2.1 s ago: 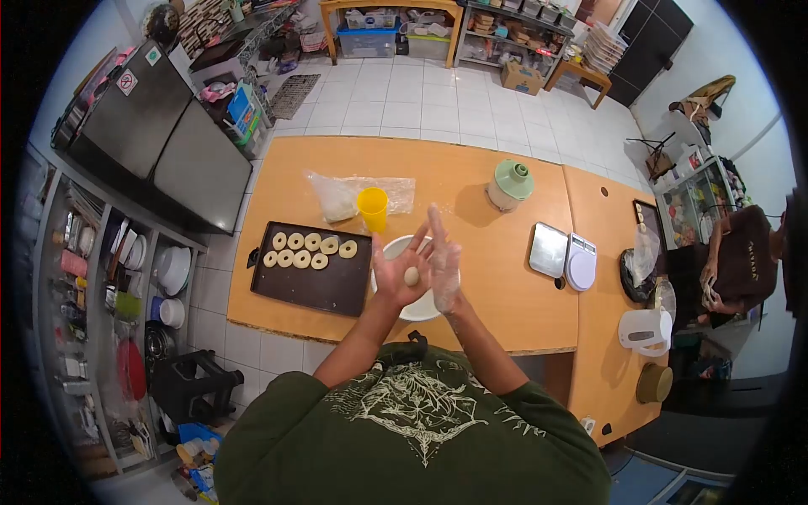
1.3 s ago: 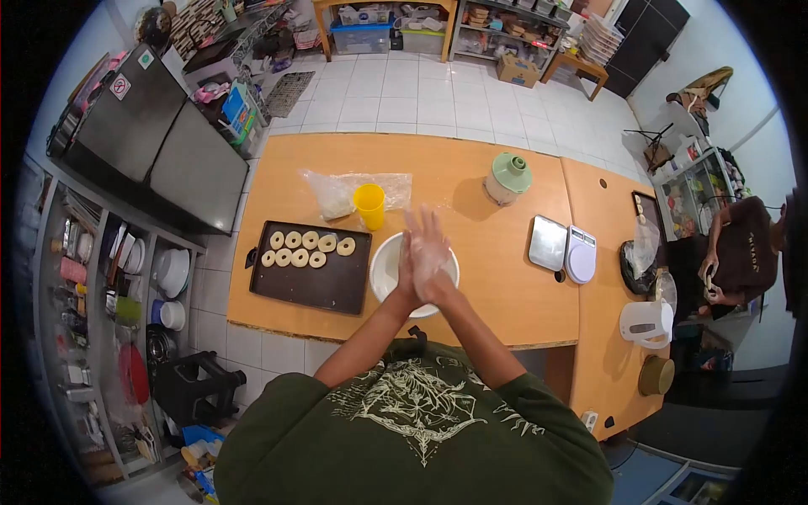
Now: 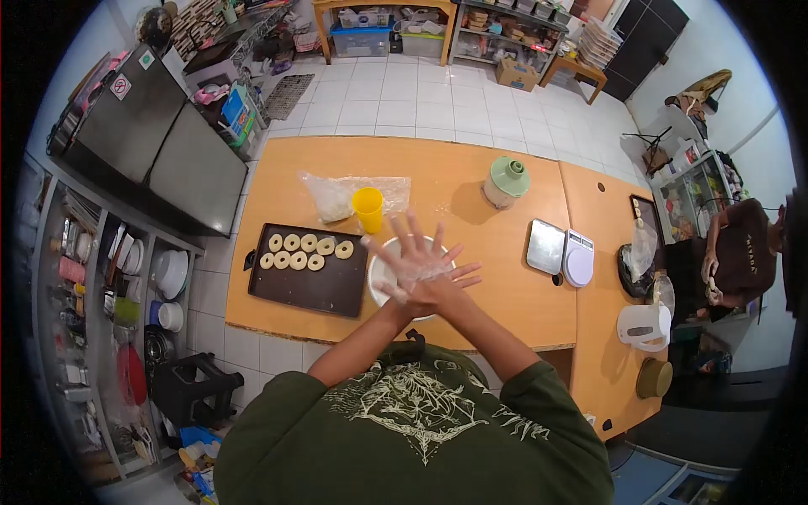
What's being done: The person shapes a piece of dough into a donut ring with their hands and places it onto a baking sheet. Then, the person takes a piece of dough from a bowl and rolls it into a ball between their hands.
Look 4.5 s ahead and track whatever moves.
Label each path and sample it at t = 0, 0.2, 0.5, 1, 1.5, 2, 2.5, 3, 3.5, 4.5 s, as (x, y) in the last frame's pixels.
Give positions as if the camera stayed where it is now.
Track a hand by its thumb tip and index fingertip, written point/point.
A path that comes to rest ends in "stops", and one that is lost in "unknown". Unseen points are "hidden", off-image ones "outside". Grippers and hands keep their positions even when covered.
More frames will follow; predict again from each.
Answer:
left hand: (381, 262)/(405, 211) (371, 232)/(435, 224) (401, 241)/(453, 238) (352, 260)/(393, 205) (372, 216)/(398, 185) (411, 236)/(402, 184) (415, 239)/(409, 186) (384, 219)/(408, 191) (386, 227)/(437, 213) (397, 253)/(411, 196)
right hand: (376, 279)/(374, 235) (383, 292)/(378, 248) (371, 280)/(370, 235) (370, 283)/(366, 238) (433, 235)/(423, 197) (462, 231)/(433, 207) (451, 234)/(431, 207) (445, 242)/(425, 210) (392, 256)/(400, 214) (454, 229)/(437, 199)

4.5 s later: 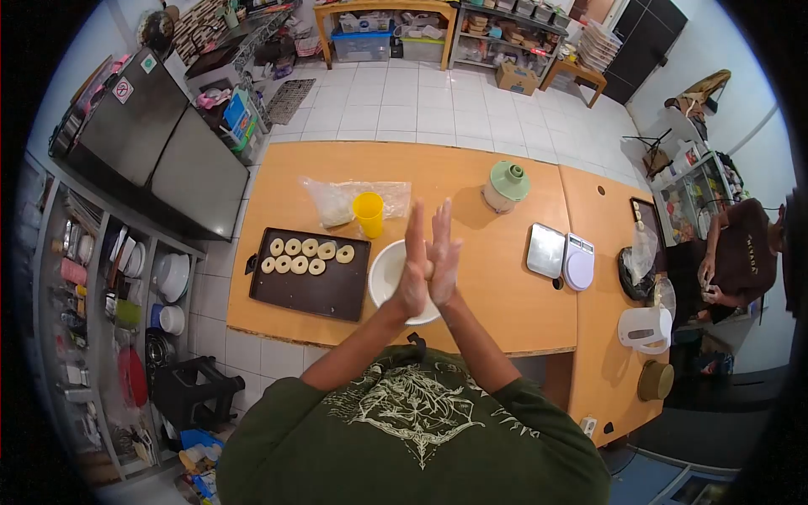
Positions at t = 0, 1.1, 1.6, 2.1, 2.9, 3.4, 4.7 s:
left hand: (396, 258)/(410, 201) (392, 232)/(429, 217) (418, 248)/(443, 236) (397, 242)/(443, 229) (396, 237)/(438, 228) (399, 238)/(436, 225) (385, 232)/(434, 219)
right hand: (453, 234)/(436, 204) (403, 256)/(415, 213) (406, 254)/(426, 207) (396, 257)/(406, 217) (416, 244)/(429, 211) (408, 249)/(425, 215) (396, 241)/(412, 206)

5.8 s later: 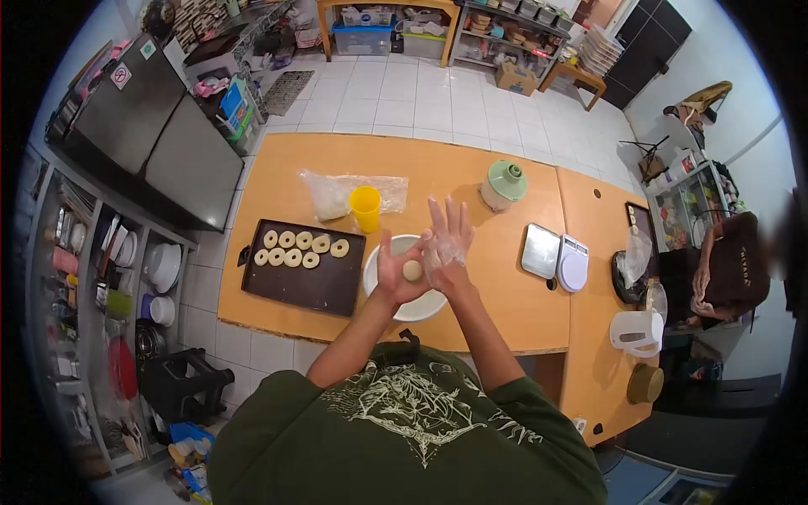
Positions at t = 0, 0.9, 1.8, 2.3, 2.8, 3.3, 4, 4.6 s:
small dough ball: (412, 270) hidden (415, 268) hidden hidden hidden (419, 277) (390, 271)
right hand: (421, 230)/(432, 198) (403, 246)/(408, 212) (488, 222)/(490, 190) (408, 253)/(412, 220) (418, 247)/(428, 217) (411, 242)/(421, 211) (420, 248)/(429, 222) (419, 237)/(435, 196)

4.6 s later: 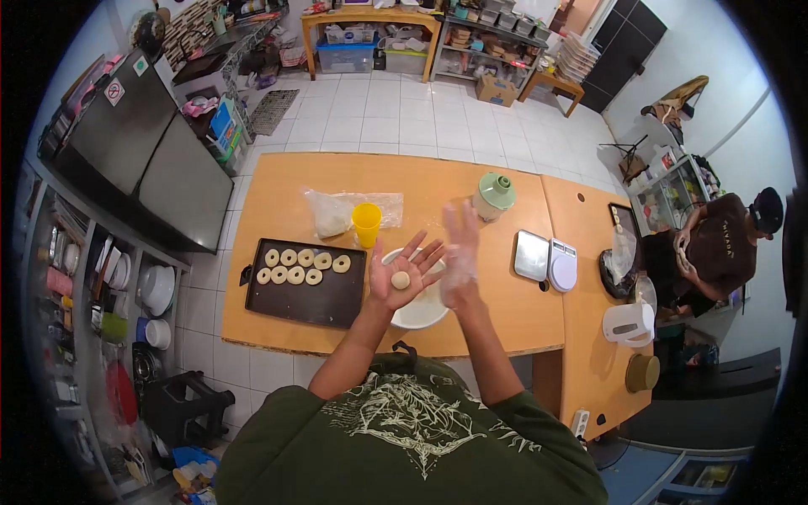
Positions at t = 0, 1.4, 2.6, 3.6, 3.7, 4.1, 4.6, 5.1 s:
small dough ball: (400, 280) hidden hidden (417, 285) (407, 272) hidden hidden hidden
left hand: (377, 235)/(425, 230) (420, 248)/(412, 216) (424, 261)/(429, 237) (402, 244)/(424, 239) (391, 239)/(421, 232) (396, 232)/(424, 229) (386, 239)/(432, 235) (414, 230)/(444, 223)
right hand: (432, 247)/(442, 209) (450, 247)/(406, 239) (451, 251)/(423, 243) (447, 248)/(432, 227) (441, 247)/(426, 224) (398, 282)/(400, 245) (406, 274)/(409, 239) (410, 260)/(412, 224)

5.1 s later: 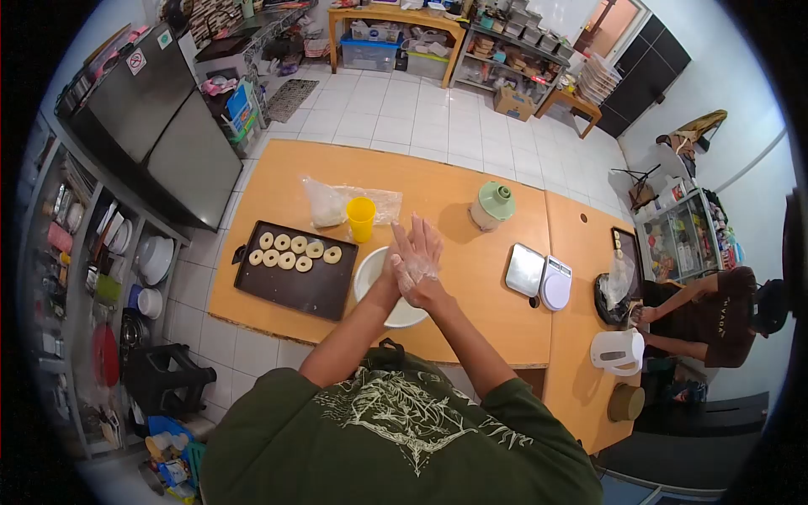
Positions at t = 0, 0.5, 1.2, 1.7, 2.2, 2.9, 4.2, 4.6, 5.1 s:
left hand: (402, 227)/(433, 224) (392, 233)/(431, 228) (379, 236)/(426, 231) (388, 230)/(419, 223) (374, 232)/(423, 234) (376, 224)/(424, 218) (380, 229)/(416, 231) (390, 234)/(427, 237) (380, 233)/(421, 234)
right hand: (393, 256)/(399, 220) (403, 248)/(412, 218) (373, 262)/(377, 229) (402, 239)/(414, 216) (379, 254)/(388, 224) (394, 246)/(405, 216) (396, 254)/(406, 230) (401, 256)/(410, 231) (390, 262)/(396, 236)

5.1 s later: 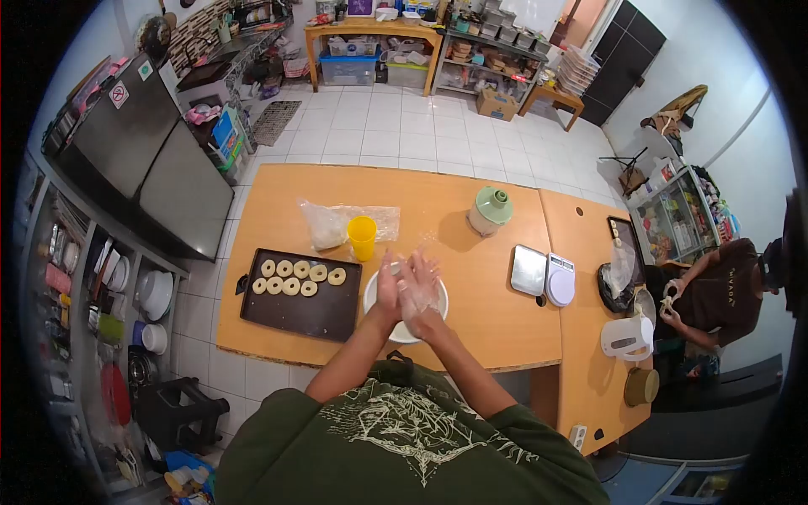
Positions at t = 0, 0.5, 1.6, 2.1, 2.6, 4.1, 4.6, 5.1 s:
right hand: (400, 280)/(403, 253) (402, 279)/(410, 248) (401, 285)/(408, 254) (395, 292)/(404, 260) (410, 270)/(424, 246) (394, 282)/(398, 251) (398, 276)/(413, 247) (404, 281)/(414, 255)

